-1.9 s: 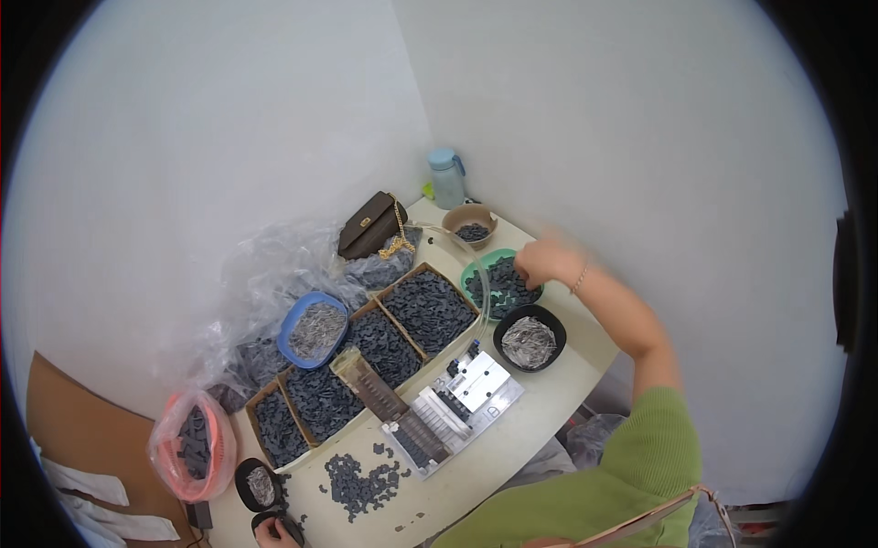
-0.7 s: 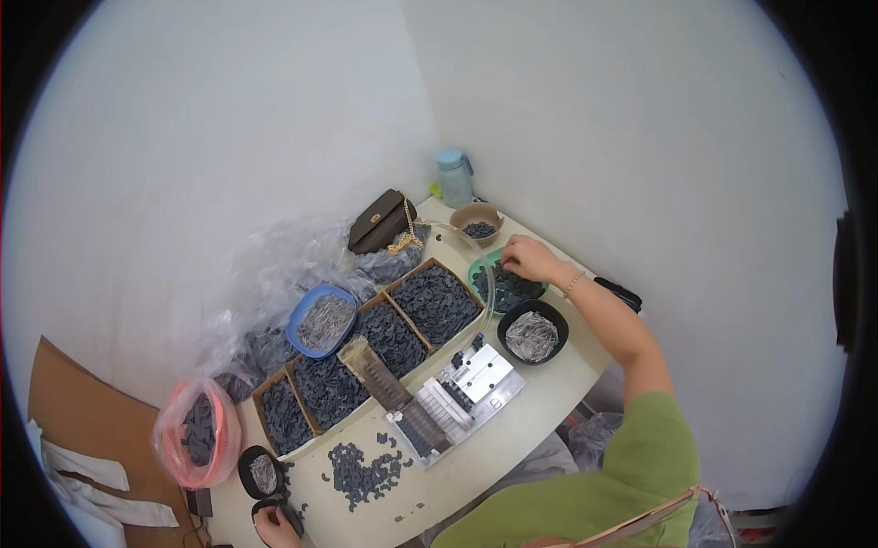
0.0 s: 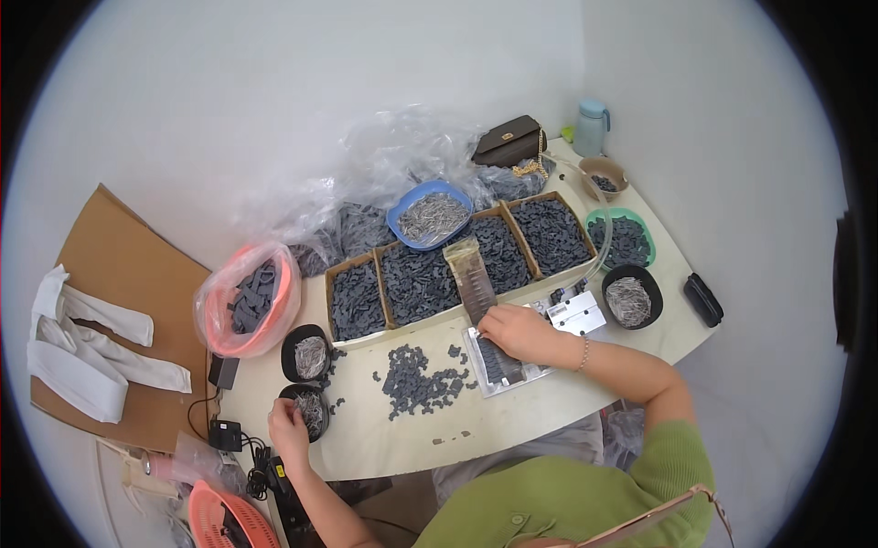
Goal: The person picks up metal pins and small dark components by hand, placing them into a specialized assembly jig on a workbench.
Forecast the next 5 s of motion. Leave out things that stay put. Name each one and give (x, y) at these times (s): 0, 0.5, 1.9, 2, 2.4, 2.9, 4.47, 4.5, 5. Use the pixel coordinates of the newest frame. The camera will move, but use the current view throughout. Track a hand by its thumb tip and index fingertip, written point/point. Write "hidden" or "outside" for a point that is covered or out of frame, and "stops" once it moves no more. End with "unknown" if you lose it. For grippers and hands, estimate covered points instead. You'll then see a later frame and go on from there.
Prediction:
left hand: (296, 412)/(292, 408) (455, 384)/(455, 374) (427, 378)/(405, 346) (400, 373)/(379, 346) (373, 372)/(357, 349) (306, 358)/(302, 352) (499, 372)/(507, 360) (500, 373)/(508, 361) (484, 378)/(496, 357)
right hand: (488, 339)/(488, 332) (520, 340)/(502, 325) (518, 366)/(512, 361) (517, 370)/(510, 365) (516, 364)/(516, 361) (618, 314)/(615, 294) (449, 221)/(450, 213) (449, 219)/(450, 212) (497, 334)/(496, 326)

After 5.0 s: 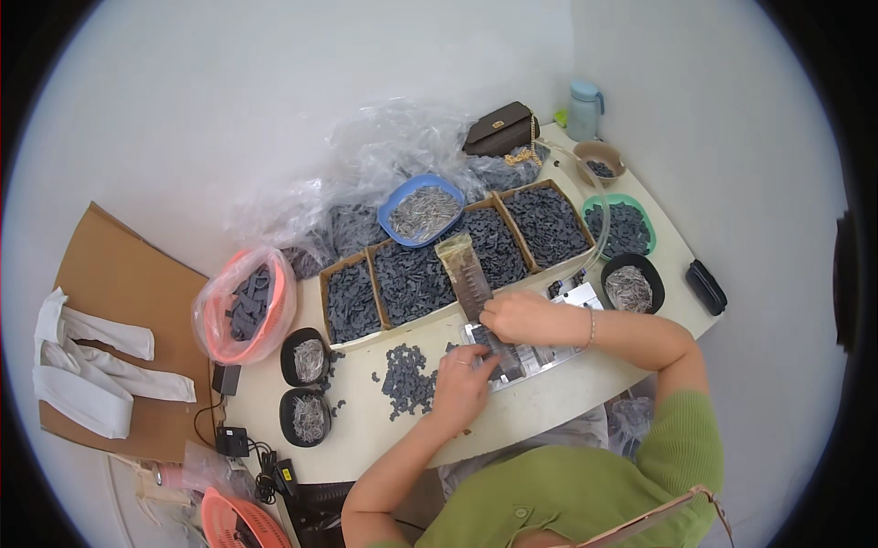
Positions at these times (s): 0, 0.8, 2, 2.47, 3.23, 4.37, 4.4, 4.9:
brown hinged jig lid: (465, 275) (465, 275) (465, 275) (465, 275) (465, 275) (496, 348) stops
left hand: (484, 374)/(495, 353) (510, 387)/(496, 346) (481, 351)/(486, 327) (478, 352)/(488, 332) (496, 379)/(499, 350) (446, 374)/(437, 347) (447, 376)/(439, 348) (457, 379)/(452, 353)
right hand: (496, 329)/(494, 320) (515, 353)/(501, 331) (519, 366)/(503, 332) (522, 373)/(507, 342) (513, 360)/(507, 336) (514, 377)/(501, 370) (517, 387)/(503, 377) (521, 406)/(504, 397)

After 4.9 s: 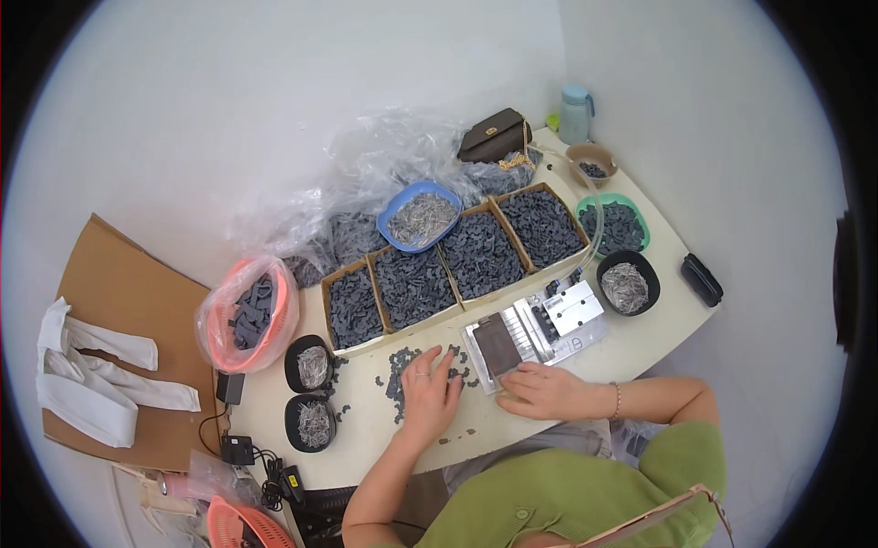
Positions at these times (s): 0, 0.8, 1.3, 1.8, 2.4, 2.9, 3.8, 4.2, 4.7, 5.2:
brown hinged jig lid: (499, 349) (466, 281) stops
left hand: (459, 381)/(453, 355) (447, 334)/(445, 330) (320, 303)/(315, 294) (372, 312)/(369, 294) (501, 399)/(506, 377) (489, 395)/(494, 375) (438, 295)/(437, 284) (454, 319)/(455, 312) (486, 384)/(490, 372) (451, 359)/(455, 347)
right hand: (523, 405)/(506, 396) (554, 227)/(550, 225) (561, 238)/(556, 238) (550, 278)/(537, 272) (517, 356)/(505, 352) (504, 364)/(495, 359) (512, 392)/(502, 381) (489, 260)/(485, 259) (500, 348)/(492, 339) (504, 381)/(494, 364)

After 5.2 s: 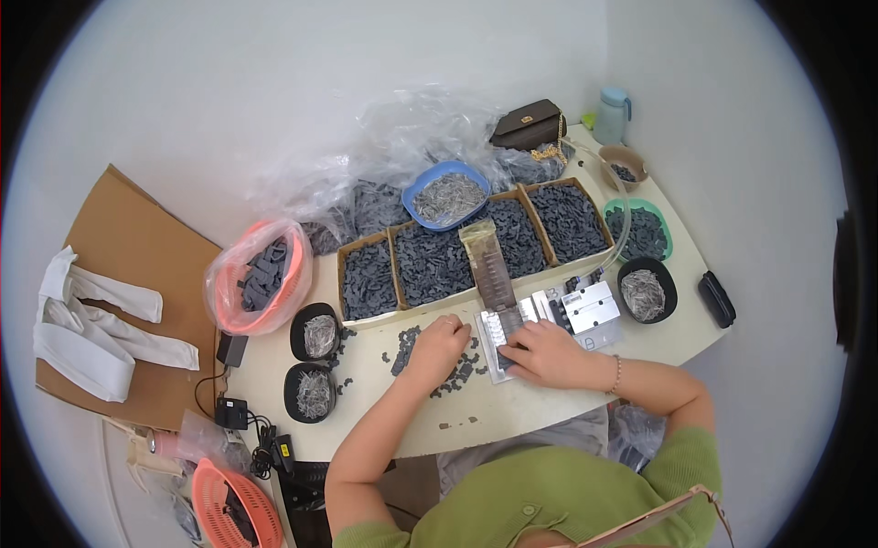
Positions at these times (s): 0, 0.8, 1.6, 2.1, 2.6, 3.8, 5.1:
left hand: (461, 343)/(467, 331) (443, 336)/(447, 330) (464, 318)/(462, 309) (502, 362)/(506, 343) (407, 380)/(386, 357) (454, 361)/(455, 355) (478, 353)/(488, 336)
right hand: (512, 372)/(506, 354) (509, 342)/(499, 339) (509, 340)/(501, 330) (496, 318)/(487, 312) (446, 344)/(439, 343) (467, 340)/(465, 334) (635, 243)/(639, 234)

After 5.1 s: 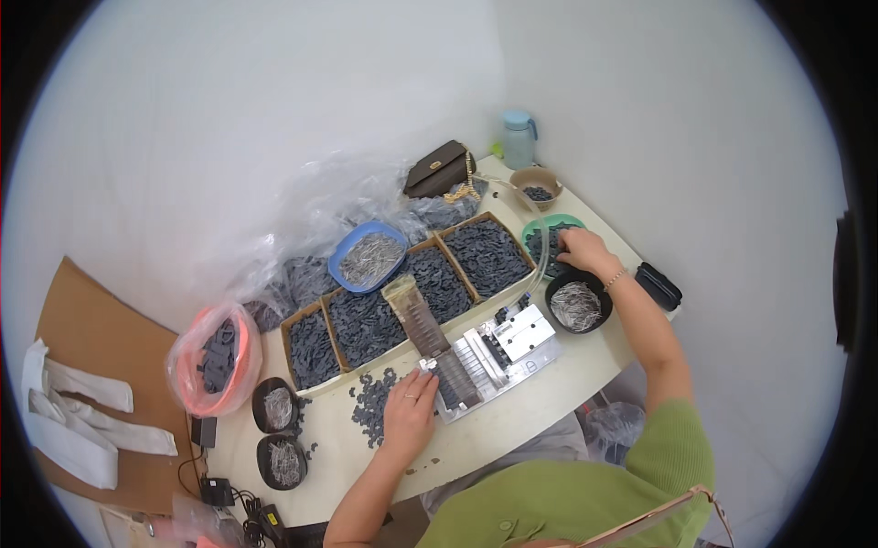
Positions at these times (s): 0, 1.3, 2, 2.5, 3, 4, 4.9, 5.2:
left hand: (427, 398)/(432, 380) (303, 433)/(301, 437) (470, 410)/(455, 381) (348, 395)/(327, 375) (284, 405)/(279, 406) (455, 403)/(462, 388) (459, 394)/(440, 364) (464, 397)/(443, 365)
right hand: (564, 256)/(566, 247) (580, 308)/(580, 300) (527, 350)/(519, 342) (483, 393)/(471, 391) (386, 277)/(383, 269) (396, 278)/(400, 277) (476, 371)/(459, 359) (470, 369)/(453, 356)

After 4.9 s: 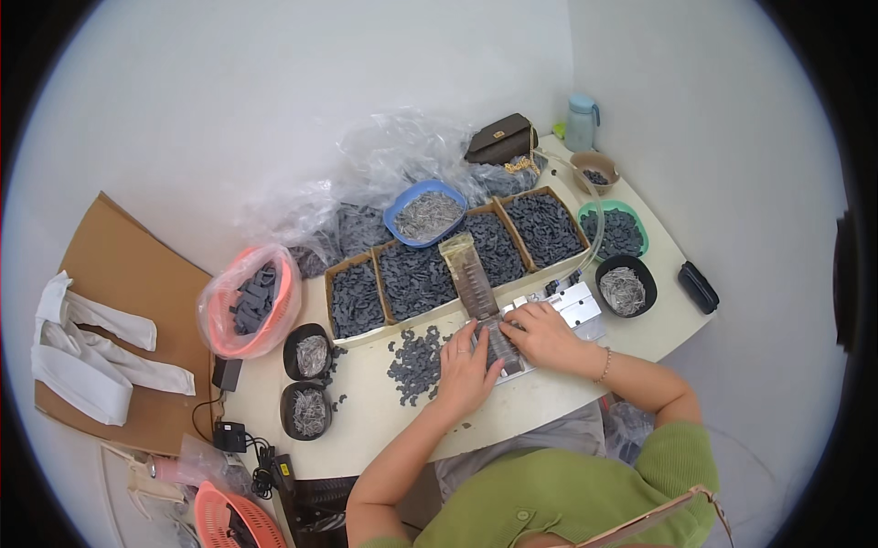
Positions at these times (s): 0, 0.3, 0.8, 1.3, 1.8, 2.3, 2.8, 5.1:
brown hinged jig lid: (469, 275) (469, 275) (469, 275) (469, 275) (469, 275) (470, 277) (496, 345) (468, 277)
left hand: (498, 362)/(484, 329) (502, 365)/(487, 330) (484, 373)/(496, 345) (486, 374)/(496, 350) (487, 354)/(483, 326) (497, 376)/(489, 353) (454, 366)/(451, 347) (357, 319)/(360, 313)
right hand: (517, 340)/(504, 326) (513, 338)/(498, 323) (523, 350)/(499, 330) (525, 358)/(504, 340) (502, 334)/(504, 329) (459, 239)/(463, 230) (519, 405)/(508, 391) (535, 286)/(526, 281)

